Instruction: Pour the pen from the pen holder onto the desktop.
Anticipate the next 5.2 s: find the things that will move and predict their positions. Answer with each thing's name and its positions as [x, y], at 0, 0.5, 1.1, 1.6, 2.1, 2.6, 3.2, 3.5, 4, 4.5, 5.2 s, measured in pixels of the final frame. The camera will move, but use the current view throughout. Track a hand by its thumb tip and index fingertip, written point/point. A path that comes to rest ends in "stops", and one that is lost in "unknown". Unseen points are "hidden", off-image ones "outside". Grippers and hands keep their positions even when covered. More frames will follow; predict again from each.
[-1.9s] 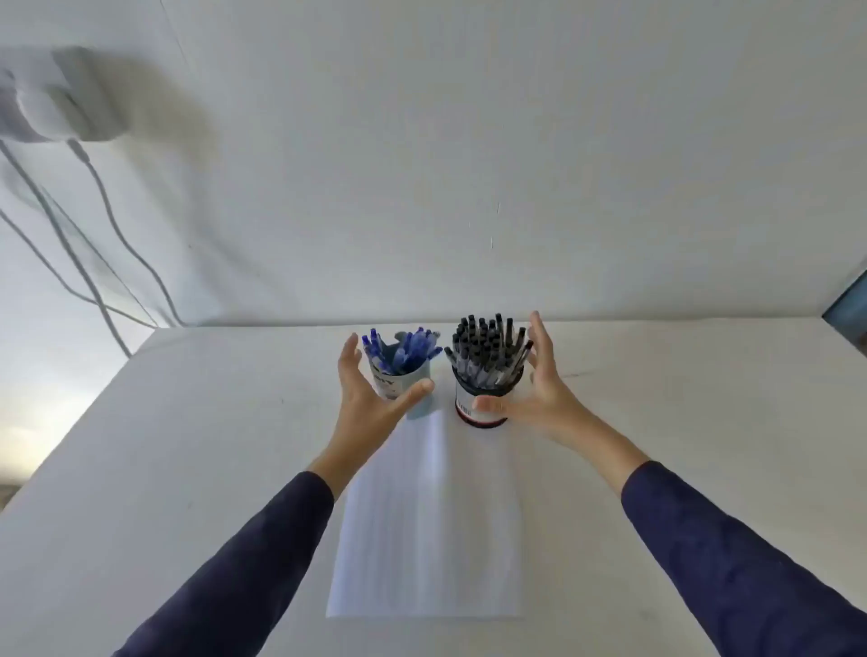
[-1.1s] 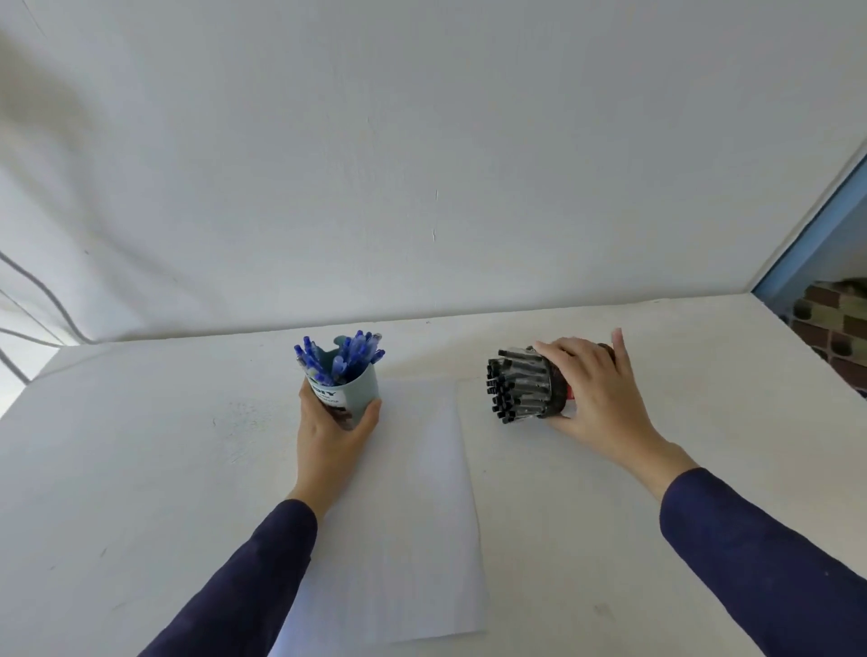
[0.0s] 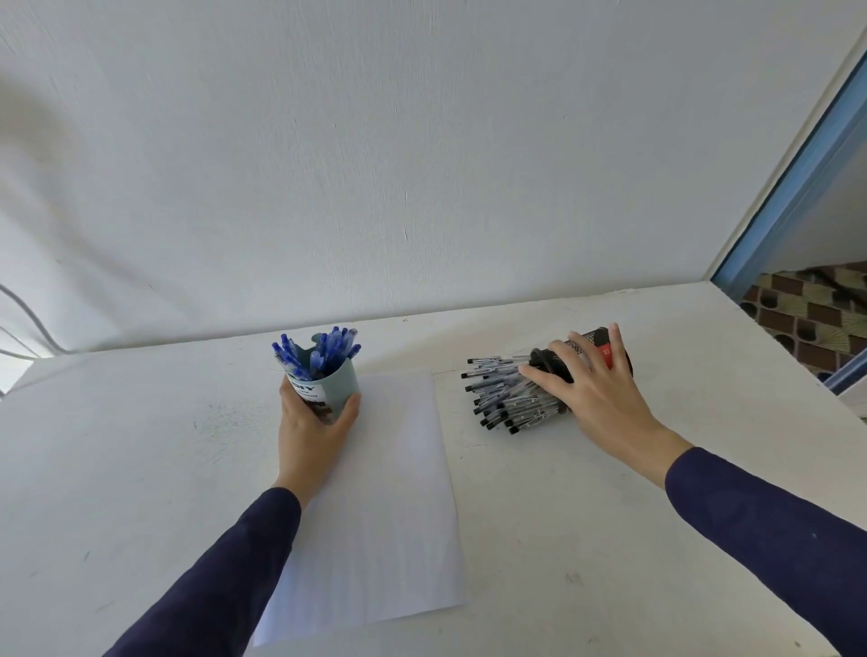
teal plastic pen holder: [324, 386] [327, 387] [327, 387] [327, 387] [317, 387] [197, 395] [152, 435] [127, 440] [75, 449] [252, 350] [290, 337]
black mesh pen holder: [583, 360] [587, 367] [625, 354] [593, 299] [403, 348] stops
bunch of black pens: [512, 394] [512, 407] [534, 407] stops
bunch of blue pens: [317, 352] [318, 351] [318, 352] [320, 353] [313, 354] [235, 377] [216, 436] [211, 445] [196, 457] [177, 460] [177, 460]
left hand: [356, 398]/[308, 371] [357, 399]/[311, 372] [358, 399]/[310, 373] [356, 402]/[312, 374] [353, 397]/[298, 367] [223, 426]/[174, 361] [125, 469]/[153, 401] [84, 471]/[130, 406] [21, 487]/[63, 413] [284, 370]/[238, 343] [320, 359]/[268, 330]
right hand: [608, 394]/[533, 361] [596, 399]/[540, 352] [608, 389]/[571, 348] [565, 329]/[620, 266] [383, 366]/[417, 325] [382, 369]/[415, 331] stops

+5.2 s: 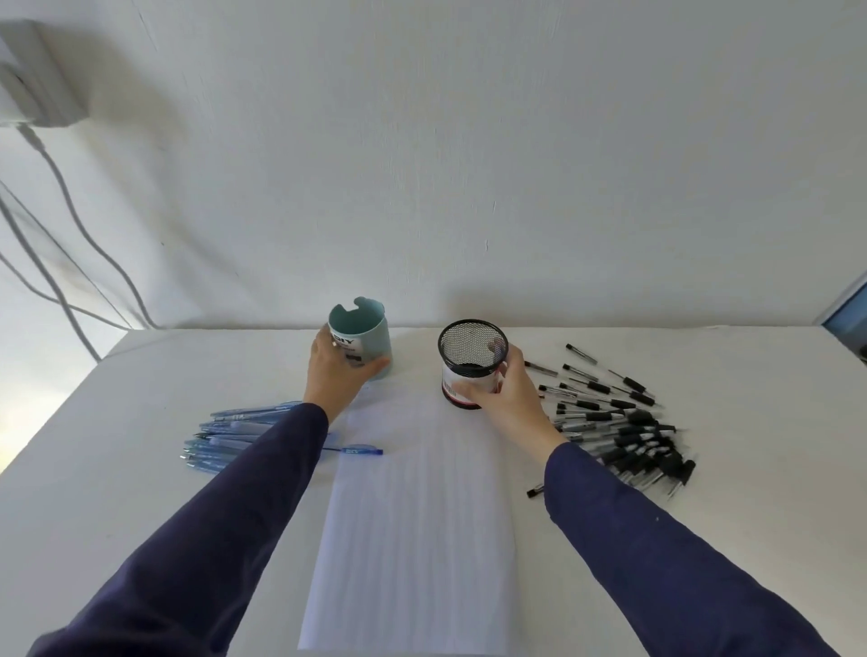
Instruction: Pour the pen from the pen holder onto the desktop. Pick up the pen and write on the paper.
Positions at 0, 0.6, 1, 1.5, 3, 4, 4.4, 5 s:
clear pen with black grip: [606, 367] [588, 355] [595, 314] hidden [449, 410] [434, 447] [385, 439] [379, 417]
left hand: [387, 363]/[339, 328] [387, 442]/[369, 401] [360, 458]/[373, 424] [386, 489]/[394, 453] [348, 359]/[350, 364] [357, 499]/[347, 493] [409, 606]/[446, 589] [399, 609]/[442, 589]
right hand: [453, 389]/[487, 346] [593, 352]/[597, 344] [599, 316]/[599, 315] [528, 340]/[552, 351] [413, 384]/[416, 389] [392, 439]/[395, 435] [336, 430]/[361, 432] [358, 413]/[375, 423]

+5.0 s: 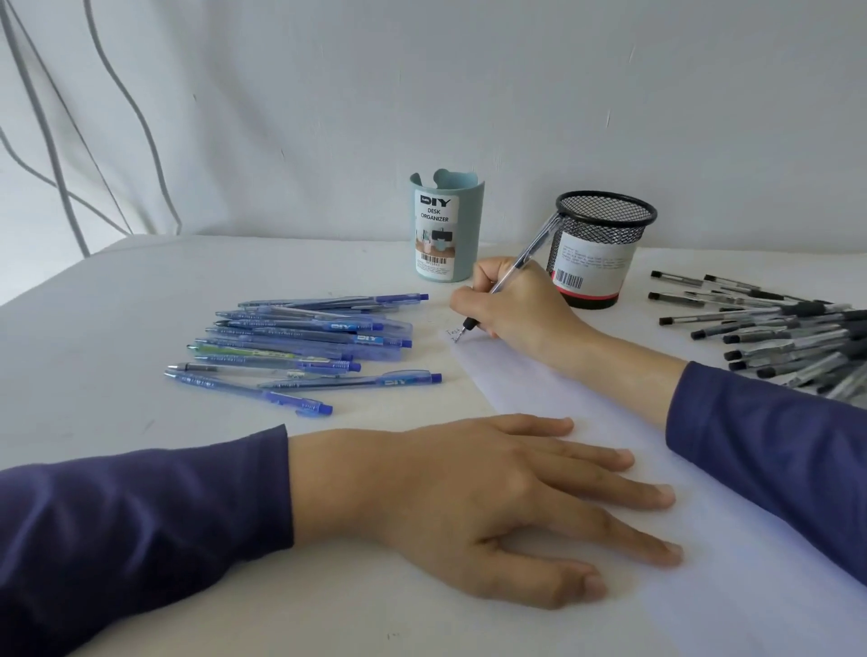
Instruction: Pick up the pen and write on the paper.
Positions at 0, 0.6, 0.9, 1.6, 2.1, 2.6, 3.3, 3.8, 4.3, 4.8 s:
clear pen with black grip: [508, 276] [508, 279] [508, 280] [511, 279] [516, 274] [516, 272] [529, 290] [555, 352] [590, 351] [377, 93]
clear pen with black grip: [691, 282] [691, 282] [691, 282] [691, 282] [691, 282] [691, 282] [691, 282] [691, 282] [691, 278] [680, 172]
left hand: [584, 560]/[661, 522] [585, 562]/[658, 522] [586, 562]/[659, 521] [584, 561]/[658, 520] [584, 562]/[657, 521] [582, 562]/[655, 521] [566, 532]/[607, 514] [568, 526]/[607, 513] [568, 348]/[572, 331] [377, 124]/[371, 124]
right hand: [454, 299]/[485, 306] [455, 303]/[491, 310] [454, 303]/[487, 312] [459, 302]/[497, 309] [462, 297]/[499, 305] [464, 299]/[502, 305] [524, 296]/[496, 273] [540, 344]/[530, 342] [673, 294]/[672, 285] [686, 181]/[690, 166]

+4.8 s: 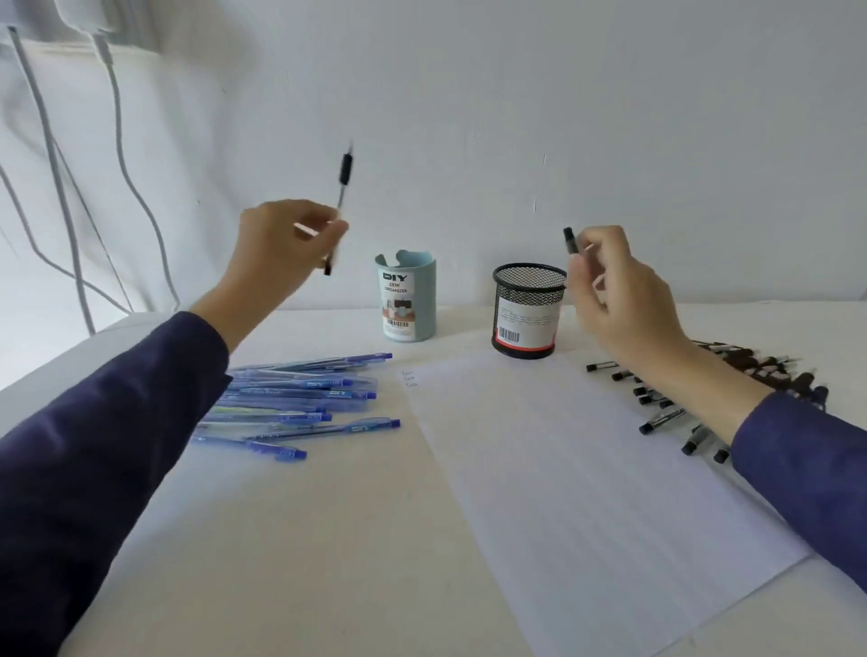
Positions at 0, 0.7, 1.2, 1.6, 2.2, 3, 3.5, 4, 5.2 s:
clear pen with black grip: [339, 207] [267, 333] stops
clear pen with black grip: [576, 251] [487, 368] [517, 316] [461, 326] [447, 331] [440, 333] [442, 331] [441, 331] [472, 368]
left hand: [342, 225]/[338, 223] [267, 337]/[244, 340] [438, 421]/[454, 417] [463, 508]/[505, 484] stops
right hand: [573, 259]/[577, 247] [447, 395]/[469, 348] [483, 314]/[457, 328] [392, 344]/[425, 352] [403, 357]/[424, 368] [402, 359]/[426, 372] [405, 358]/[430, 370] [409, 359]/[433, 369] [476, 372]/[480, 384]

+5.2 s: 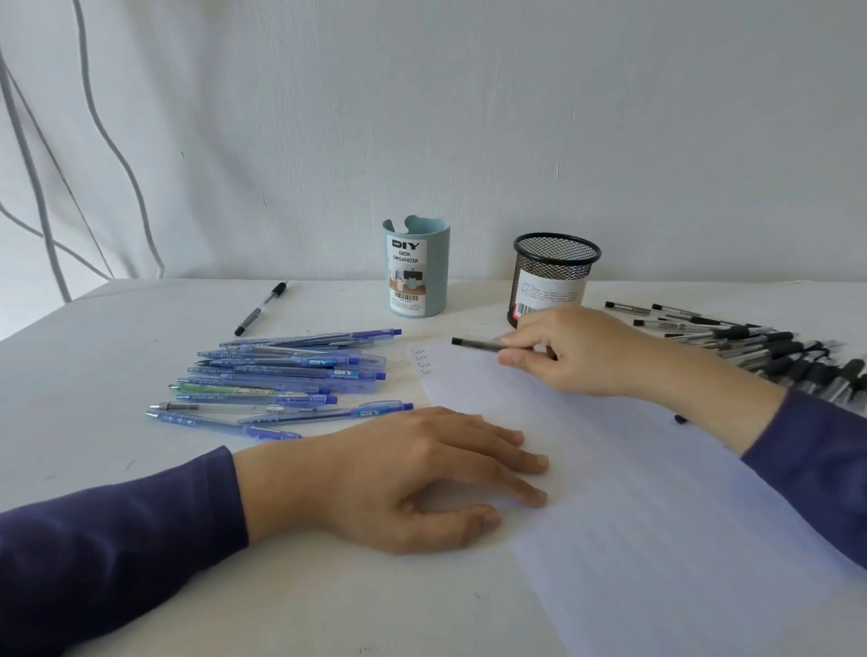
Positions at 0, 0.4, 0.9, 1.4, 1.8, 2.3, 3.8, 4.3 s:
clear pen with black grip: [499, 348] [525, 373] [528, 373] [509, 268] [335, 233] [294, 290] [278, 310] [278, 310]
clear pen with black grip: [641, 310] [641, 310] [623, 304] [634, 243] [532, 254] [528, 325] [476, 315] [472, 317]
left hand: [492, 503]/[535, 479] [496, 500]/[536, 480] [525, 371]/[531, 341] [480, 290]/[492, 281] [329, 243]/[322, 248] [274, 306]/[267, 307] [554, 560]/[598, 549] [550, 553]/[596, 545]
right hand: [498, 352]/[500, 364] [567, 282]/[557, 303] [639, 304]/[626, 311] [636, 245]/[642, 240] [526, 258]/[507, 239] [486, 335]/[489, 297] [427, 339]/[448, 350] [417, 341]/[447, 352]

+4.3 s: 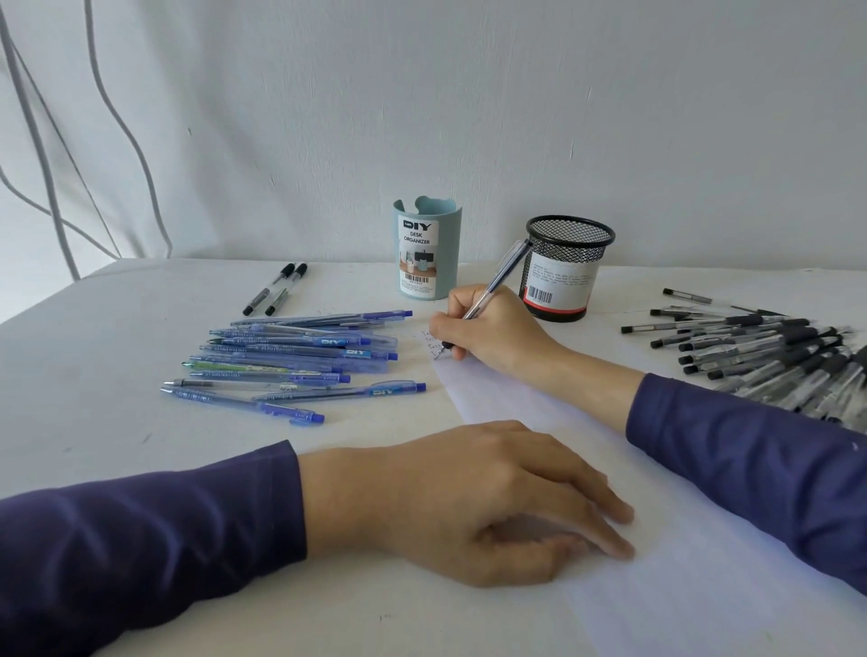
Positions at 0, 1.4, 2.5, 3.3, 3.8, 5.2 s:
clear pen with black grip: [485, 297] [490, 296] [499, 341] [550, 358] [533, 351] [304, 274]
clear pen with black grip: hidden hidden [692, 313] [692, 313] [657, 298] [554, 288]
left hand: [565, 527]/[609, 520] [560, 525]/[608, 522] [567, 525]/[613, 521] [530, 356]/[547, 341] [508, 354]/[514, 348] [306, 282]/[290, 292]
right hand: [429, 321]/[460, 332] [438, 320]/[463, 331] [503, 331]/[477, 325] [670, 254]/[649, 250] [668, 296]/[649, 293] [495, 291]/[511, 250]

